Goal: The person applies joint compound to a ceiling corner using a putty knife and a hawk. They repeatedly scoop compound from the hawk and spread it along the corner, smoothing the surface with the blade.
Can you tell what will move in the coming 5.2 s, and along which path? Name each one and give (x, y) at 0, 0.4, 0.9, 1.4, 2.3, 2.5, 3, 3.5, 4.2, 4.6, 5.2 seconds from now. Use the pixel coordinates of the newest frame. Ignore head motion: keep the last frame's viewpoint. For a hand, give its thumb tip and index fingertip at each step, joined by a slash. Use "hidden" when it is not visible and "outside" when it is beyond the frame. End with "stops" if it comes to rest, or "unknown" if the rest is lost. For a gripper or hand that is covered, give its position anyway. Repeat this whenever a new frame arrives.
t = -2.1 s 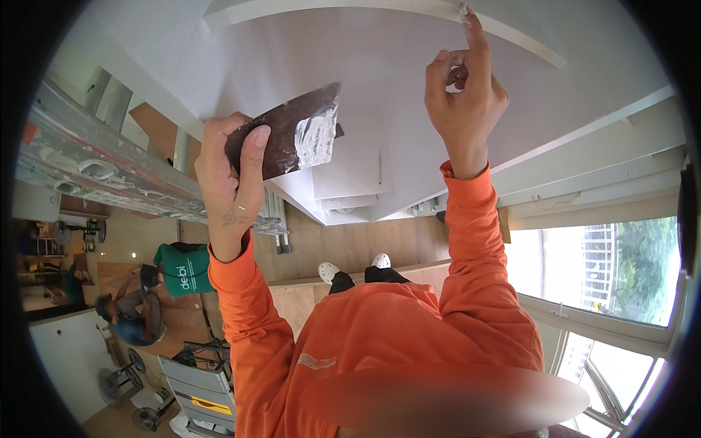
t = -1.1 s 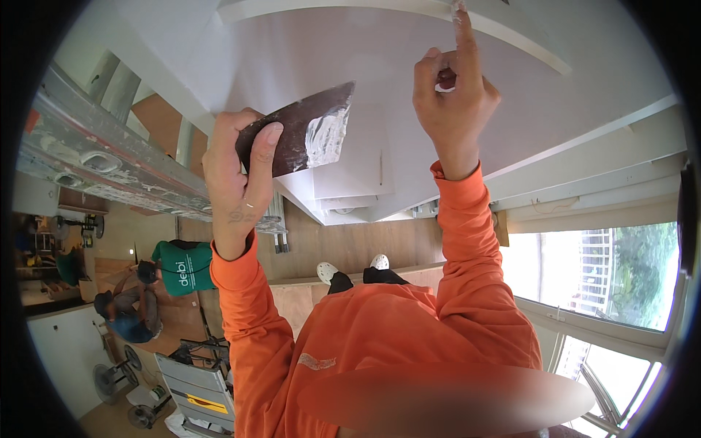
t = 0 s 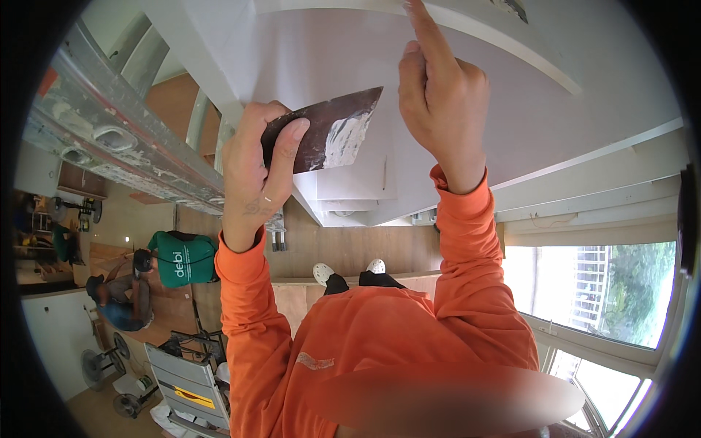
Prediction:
left hand: (299, 125)/(287, 121) (297, 122)/(285, 120) (289, 120)/(277, 117) stops
right hand: (411, 57)/outside (441, 94)/(458, 54) (478, 71)/(504, 33) (457, 78)/(498, 37) (428, 65)/(465, 23) (417, 62)/(445, 15) (437, 82)/(454, 30) (470, 69)/(495, 31) (480, 75)/(506, 34) (451, 66)/(481, 19) (455, 73)/(490, 27)

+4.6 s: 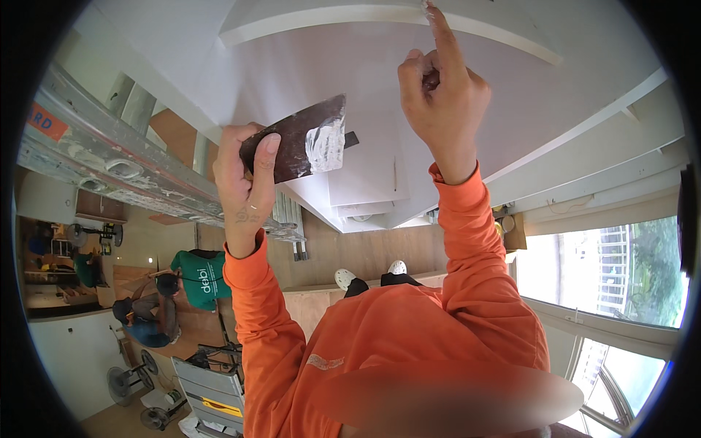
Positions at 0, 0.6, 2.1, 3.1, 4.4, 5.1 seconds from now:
right hand: (417, 61)/(435, 7) (421, 66)/(445, 13) (398, 74)/(428, 19) (393, 65)/(405, 14) (404, 59)/(422, 8) (420, 53)/(443, 0)

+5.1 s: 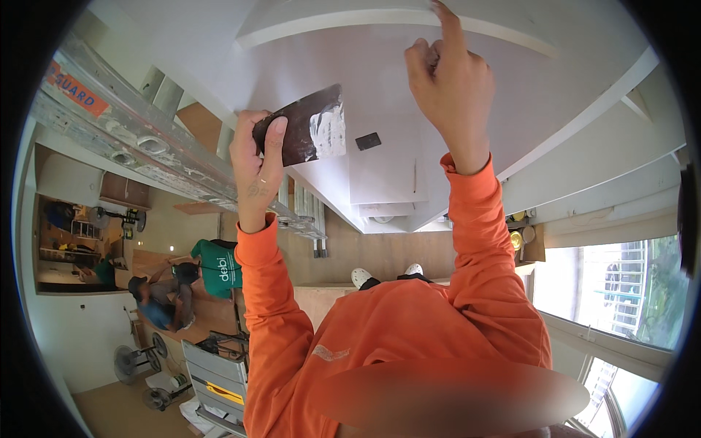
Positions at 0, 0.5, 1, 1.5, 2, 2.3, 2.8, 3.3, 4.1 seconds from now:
left hand: (280, 118)/(271, 119) (285, 117)/(277, 121) (288, 117)/(279, 120) (289, 113)/(282, 116) stops
right hand: (416, 50)/outside (377, 69)/(392, 19) (382, 67)/(376, 43) outside outside unknown

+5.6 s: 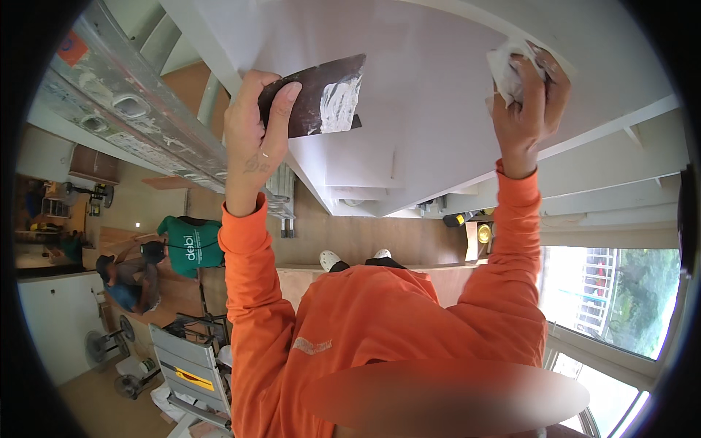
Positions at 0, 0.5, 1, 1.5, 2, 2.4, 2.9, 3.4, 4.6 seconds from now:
white cloth: (513, 68) (528, 41) (530, 40) (529, 38) (514, 24) (493, 16) (504, 24) (543, 57) (515, 29)
left hand: (294, 83)/(281, 88) (294, 85)/(282, 88) (293, 89)/(282, 90) (295, 89)/(283, 88) (297, 90)/(288, 91) (302, 92)/(291, 88) (308, 89)/(297, 87) (300, 88)/(291, 87) (299, 88)/(290, 86)
right hand: (495, 67)/(521, 53) (482, 42)/(478, 23) (512, 47)/(478, 22) (514, 39)/(475, 19) (489, 27)/(440, 5) (477, 22)/(422, 3) (483, 20)/outside (532, 58)/(492, 28) (499, 39)/(455, 13)

